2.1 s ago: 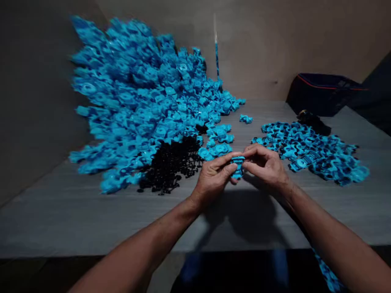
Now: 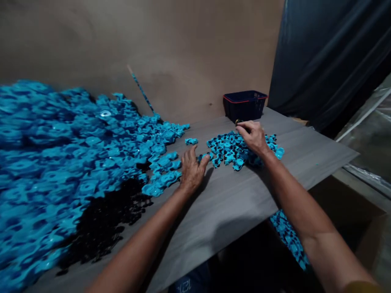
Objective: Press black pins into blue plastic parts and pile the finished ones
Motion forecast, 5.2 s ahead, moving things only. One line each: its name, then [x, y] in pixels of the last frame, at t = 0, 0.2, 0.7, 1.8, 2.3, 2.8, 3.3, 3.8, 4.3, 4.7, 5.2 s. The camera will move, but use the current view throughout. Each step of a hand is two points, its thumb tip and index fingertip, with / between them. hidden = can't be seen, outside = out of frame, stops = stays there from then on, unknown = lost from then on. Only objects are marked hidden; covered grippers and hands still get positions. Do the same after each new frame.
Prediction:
bunch of blue toy cars with black wheels: [252, 155] [252, 155] [250, 154] [328, 198] hidden hidden hidden hidden hidden hidden hidden
bunch of blue toy cars with black wheels: [229, 142] [229, 142] [229, 142] [229, 142] [229, 142] [236, 149] [251, 159] [271, 163] [283, 169] [313, 193] hidden
blue toy car: hidden hidden hidden [232, 164] [232, 164] [222, 154] hidden hidden hidden hidden hidden
left hand: [207, 156]/[200, 145] [224, 163]/[209, 145] [242, 174]/[228, 148] [322, 222]/[324, 188] [246, 181]/[232, 151] [231, 159]/[212, 136] [251, 168]/[238, 143] [261, 174]/[252, 145] [286, 187]/[268, 149] [327, 232]/[312, 179] [278, 254]/[286, 230]
right hand: [237, 128]/[235, 128] [264, 130]/[263, 130] [254, 142]/[254, 137] [342, 189]/[340, 193] [293, 155]/[288, 149] [221, 136]/[225, 132] [238, 145]/[237, 144] [270, 136]/[264, 139] [275, 149]/[268, 145] [318, 178]/[309, 170] [291, 152]/[289, 152]

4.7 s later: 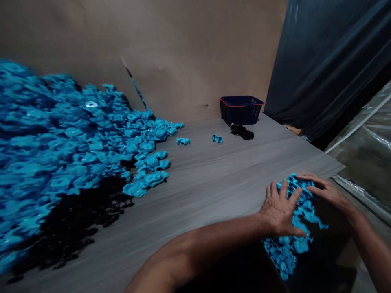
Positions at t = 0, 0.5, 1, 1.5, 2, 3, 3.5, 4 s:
blue toy car: [217, 139] [217, 139] [217, 139] [217, 139] [199, 142] [193, 171] stops
left hand: [309, 242]/[299, 189] [258, 265]/[269, 239] [218, 228]/[222, 214] [227, 246]/[224, 220] [224, 242]/[222, 223] unknown
right hand: [304, 188]/[297, 179] [280, 161]/[279, 160] [229, 133]/[229, 135] [227, 130]/[229, 131] [200, 140]/[206, 141] [194, 173]/[198, 171] stops

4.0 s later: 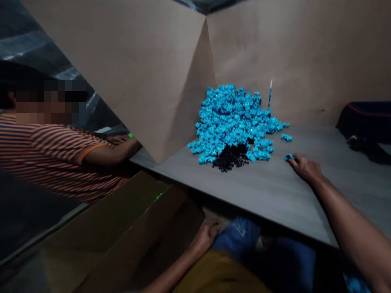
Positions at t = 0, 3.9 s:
left hand: [224, 227]/[223, 224] [237, 223]/[239, 233]
right hand: [289, 160]/[291, 160] [294, 163]/[300, 165]

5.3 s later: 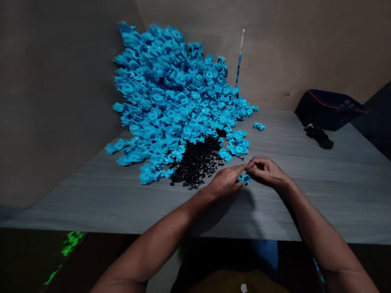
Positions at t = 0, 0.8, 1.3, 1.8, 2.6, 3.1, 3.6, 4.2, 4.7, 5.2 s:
blue toy car: [244, 178] [231, 165] [237, 165] [241, 159] [279, 180] hidden hidden hidden hidden hidden
blue toy car: hidden hidden hidden hidden [227, 154] [209, 145] [187, 134] [203, 179] [208, 172] [220, 166]
pile of black axle pins: [198, 162] [198, 162] [198, 162] [198, 162] [198, 162] [198, 162] [198, 162] [202, 153] [206, 151] [206, 151]
left hand: [243, 183]/[249, 169] [239, 161]/[234, 159] [243, 158]/[240, 156] [241, 153]/[241, 152] [266, 168]/[273, 171] [241, 153]/[243, 148] [192, 141]/[188, 134] [202, 185]/[207, 170] [209, 178]/[212, 163] unknown
right hand: [248, 171]/[246, 170] [250, 164]/[249, 163] [254, 159]/[253, 160] [164, 233]/[160, 221] [281, 174]/[282, 175] unknown

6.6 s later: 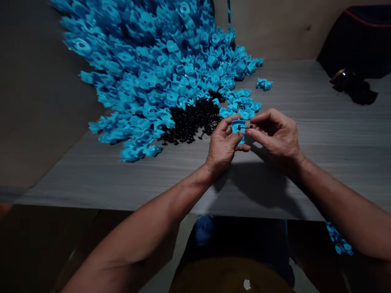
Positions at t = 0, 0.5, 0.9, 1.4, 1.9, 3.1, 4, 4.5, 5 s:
blue toy car: [239, 131] [244, 129] [244, 129] [243, 131] [243, 133] [242, 133] [254, 150] [252, 147] [250, 143]
left hand: [248, 133]/[239, 118] [253, 132]/[247, 120] [252, 136]/[246, 122] [251, 138]/[245, 122] [243, 125]/[244, 121] [243, 130]/[245, 122] [258, 157]/[260, 145] unknown
right hand: [245, 130]/[250, 127] [247, 131]/[250, 135] [248, 131]/[251, 135] [251, 129]/[251, 134] [247, 130]/[252, 130] [248, 132]/[250, 125] [239, 132]/[239, 127] [233, 134]/[231, 135] [263, 138]/[253, 139]

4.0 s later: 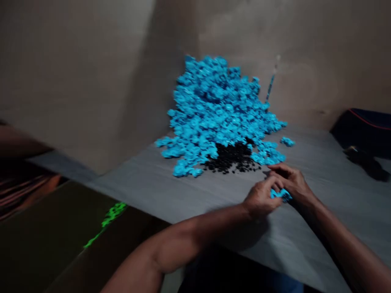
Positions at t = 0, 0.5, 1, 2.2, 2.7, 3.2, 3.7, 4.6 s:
blue toy car: [280, 195] [278, 191] [277, 187] [282, 174] [284, 175] [283, 173] [284, 174] [283, 182]
right hand: [271, 175]/[270, 171] [261, 174]/[258, 174] [286, 185]/[276, 183] [290, 176]/[288, 178] [293, 177]/[291, 181] [287, 177]/[289, 169] [291, 177]/[289, 173] [286, 183]/[286, 177]

